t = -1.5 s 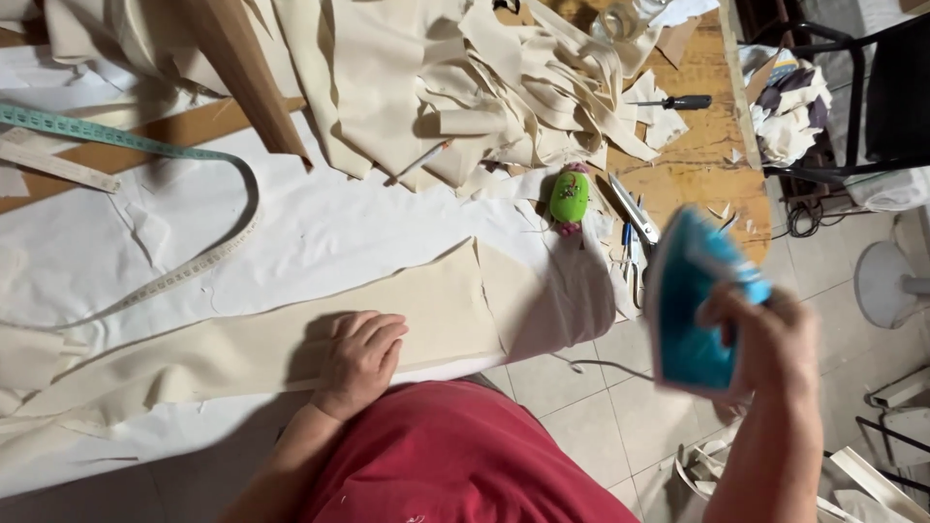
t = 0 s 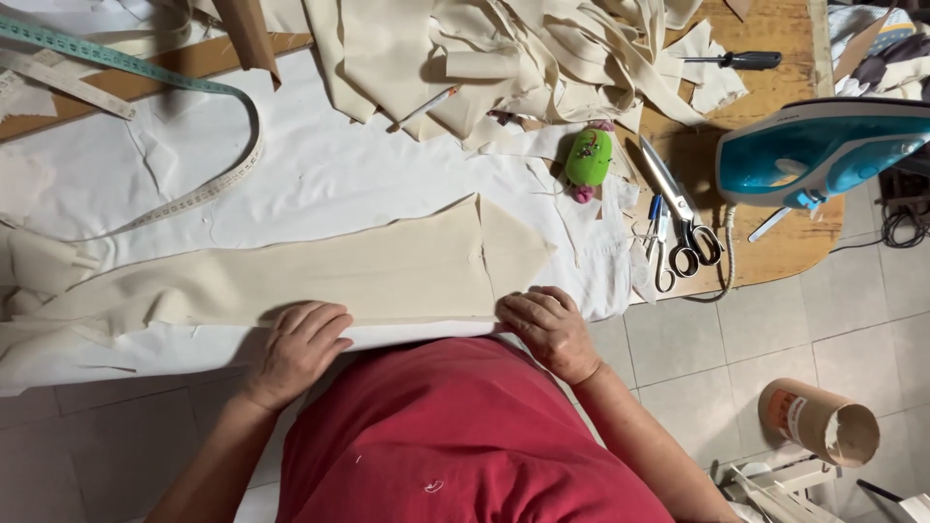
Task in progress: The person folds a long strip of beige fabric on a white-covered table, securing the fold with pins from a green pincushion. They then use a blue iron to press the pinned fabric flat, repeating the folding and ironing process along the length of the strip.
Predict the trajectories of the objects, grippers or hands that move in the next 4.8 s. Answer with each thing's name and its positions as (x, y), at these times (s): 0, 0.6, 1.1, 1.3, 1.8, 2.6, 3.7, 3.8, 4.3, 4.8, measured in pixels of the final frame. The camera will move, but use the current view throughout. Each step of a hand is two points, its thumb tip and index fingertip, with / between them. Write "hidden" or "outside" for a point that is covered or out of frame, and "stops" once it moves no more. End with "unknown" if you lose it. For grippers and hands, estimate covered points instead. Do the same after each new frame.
long beige fabric strip: (283, 282) (273, 277) (276, 265) (277, 264) (277, 276) (271, 275) (258, 274) stops
left hand: (353, 340)/(351, 319) (331, 304)/(328, 301) (325, 279)/(320, 273) (329, 281)/(333, 277) (465, 323)/(484, 279) (441, 302)/(447, 264) (447, 245)/(435, 213) (451, 196)/(444, 194) (484, 199)/(472, 186) (484, 198)/(477, 193)
right hand: (504, 322)/(496, 313) (511, 290)/(503, 278) (505, 259)/(506, 251) (509, 262)/(505, 253) (511, 260)/(507, 251) (466, 292)/(475, 262) stops

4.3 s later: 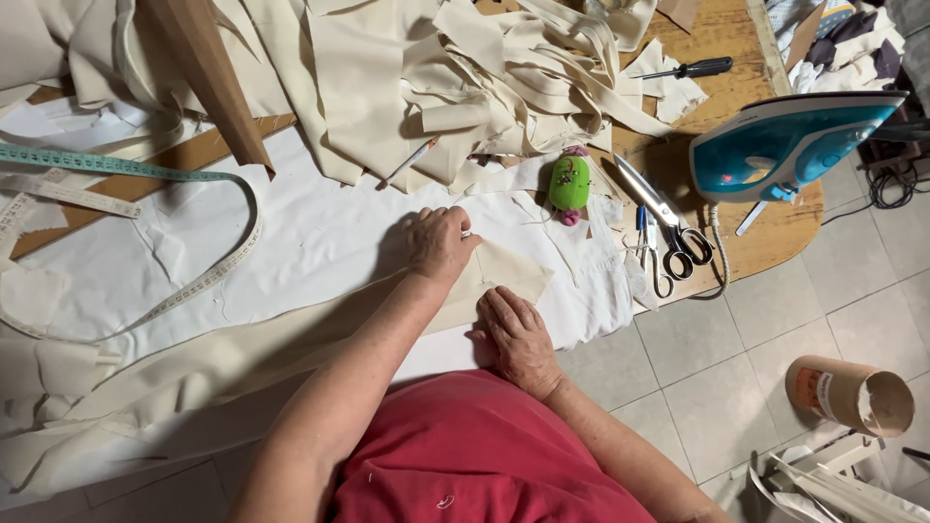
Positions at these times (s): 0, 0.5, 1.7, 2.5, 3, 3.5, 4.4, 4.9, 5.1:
left hand: (478, 238)/(464, 228) (478, 237)/(470, 233) (473, 241)/(469, 237) (480, 261)/(482, 258) (488, 283)/(490, 289) (485, 283)/(486, 293) (489, 287)/(490, 297) (486, 284)/(487, 291) (485, 284)/(487, 290)
right hand: (473, 330)/(480, 302) (474, 328)/(479, 302) (481, 329)/(477, 301) (484, 328)/(478, 300) (485, 329)/(481, 310) (495, 325)/(489, 305) (494, 326)/(490, 304) (508, 314)/(500, 294) (512, 313)/(504, 293)

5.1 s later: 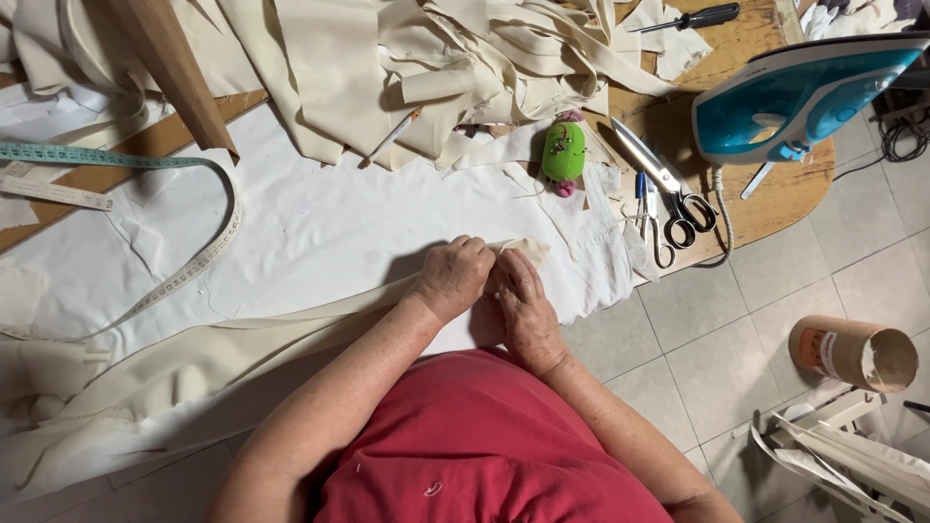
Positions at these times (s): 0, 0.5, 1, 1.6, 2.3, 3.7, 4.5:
long beige fabric strip: (276, 340) (281, 335) (281, 331) (278, 337) (276, 335) (223, 354) (216, 356)
left hand: (479, 263)/(480, 269) (469, 266)/(469, 274) (483, 271)/(483, 273) (492, 300)/(482, 273) (489, 299)/(481, 283) (316, 361)/(313, 344) (341, 321)/(347, 314)
right hand: (507, 291)/(498, 272) (492, 294)/(494, 265) (499, 292)/(494, 264) (528, 257)/(521, 237) (516, 256)/(507, 233) (429, 291)/(422, 272) (420, 290)/(421, 283)

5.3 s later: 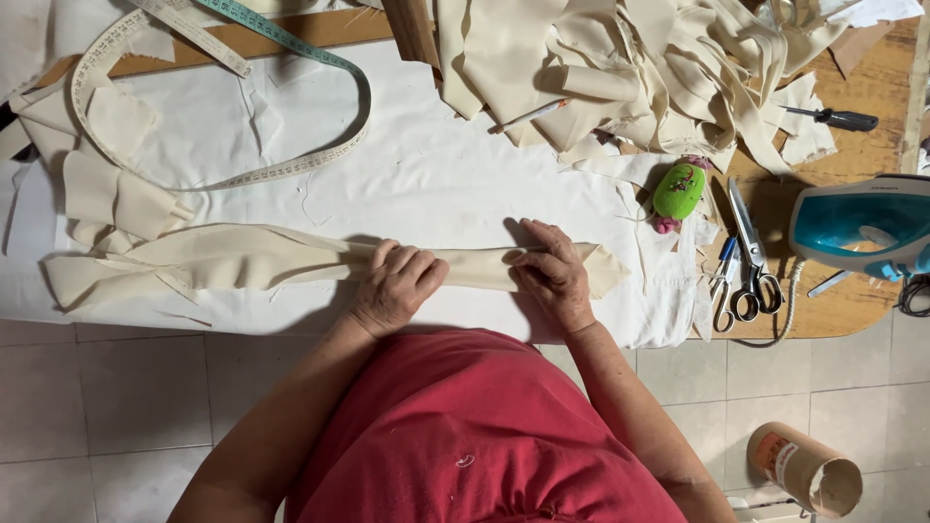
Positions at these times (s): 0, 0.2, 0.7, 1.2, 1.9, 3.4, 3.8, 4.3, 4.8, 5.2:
long beige fabric strip: (310, 257) (310, 259) (312, 258) (314, 260) (323, 262) (339, 262) (342, 263) (343, 261) stops
left hand: (437, 266)/(436, 268) (439, 263)/(438, 265) (472, 275)/(474, 269) (471, 264)/(478, 266) (486, 269)/(504, 269) (509, 279)/(547, 279) (513, 280)/(551, 279) (512, 277)/(560, 277) (510, 278)/(560, 279) (547, 296)/(575, 277)
right hand: (511, 266)/(514, 261) (505, 271)/(507, 261) (504, 266)/(510, 260) (517, 260)/(520, 255) (558, 250)/(559, 222) (591, 263)/(609, 222) (599, 271)/(597, 273) (580, 261)/(580, 267) stops

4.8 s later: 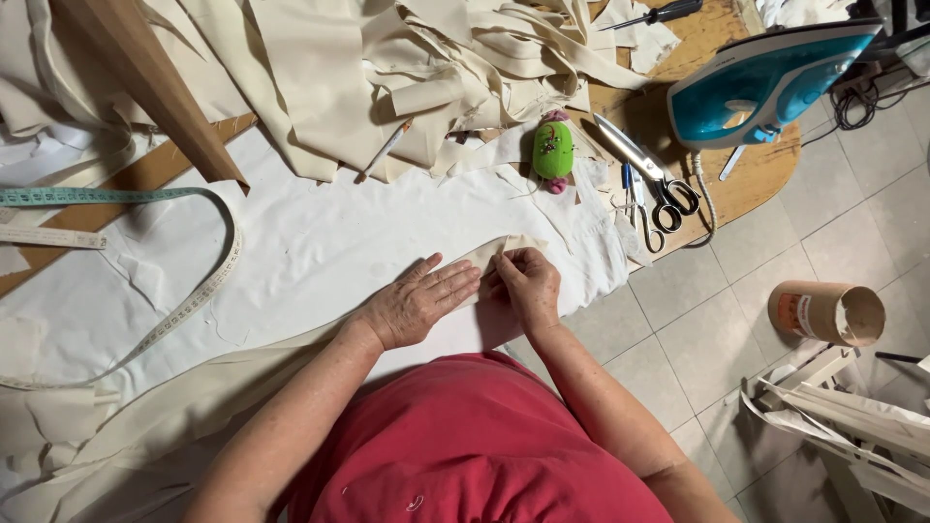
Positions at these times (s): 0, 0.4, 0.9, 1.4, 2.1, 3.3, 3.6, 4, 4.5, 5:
long beige fabric strip: (269, 366) (269, 360) (270, 361) (272, 365) (275, 363) (266, 366) (273, 362) (275, 364) (286, 358) (286, 360)
left hand: (436, 302)/(477, 282) (473, 304)/(489, 275) (485, 318)/(480, 284) stops
right hand: (491, 259)/(495, 262) (496, 259)/(501, 261) (496, 248)/(507, 252) (509, 229)/(512, 239) (510, 272)/(514, 277) (502, 271)/(491, 240) (554, 266)/(555, 227) (471, 309)/(489, 243) (512, 326)/(521, 281) (513, 273)/(519, 248)

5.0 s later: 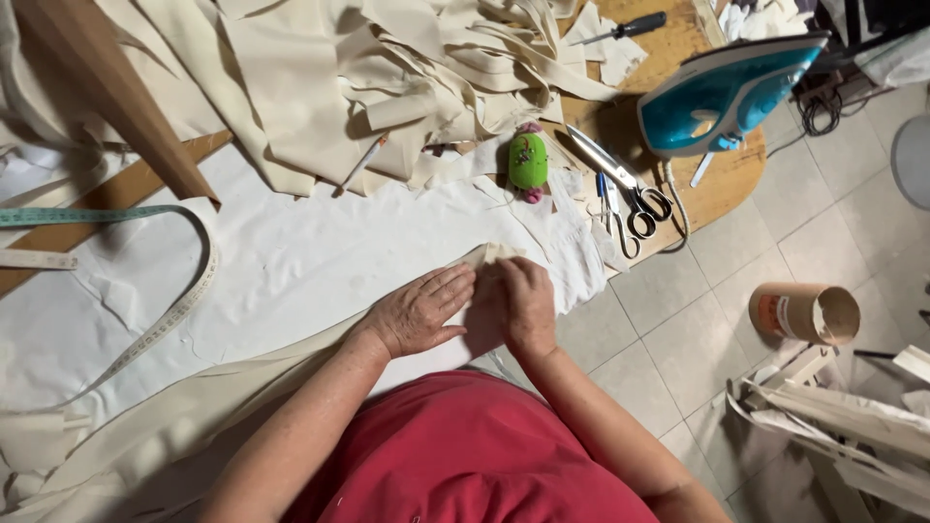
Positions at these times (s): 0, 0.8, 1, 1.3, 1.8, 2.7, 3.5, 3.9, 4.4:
blue steam iron: (721, 97) (721, 97) (721, 97) (721, 97) (721, 97) (664, 242) (514, 288) (521, 306) (502, 291)
left hand: (469, 332)/(474, 288) (465, 332)/(473, 291) (464, 332)/(473, 292) (465, 334)/(464, 300) (465, 332)/(477, 288) (464, 332)/(473, 289) (459, 330)/(447, 305) (460, 332)/(443, 308) (461, 334)/(441, 310)
right hand: (494, 284)/(500, 258) (475, 242)/(477, 256) (478, 242)/(478, 258) (465, 297)/(467, 252) (679, 193)/(743, 186) (672, 258)/(697, 225) (503, 271)/(524, 243) (515, 303)/(540, 261) (489, 277)/(510, 245)

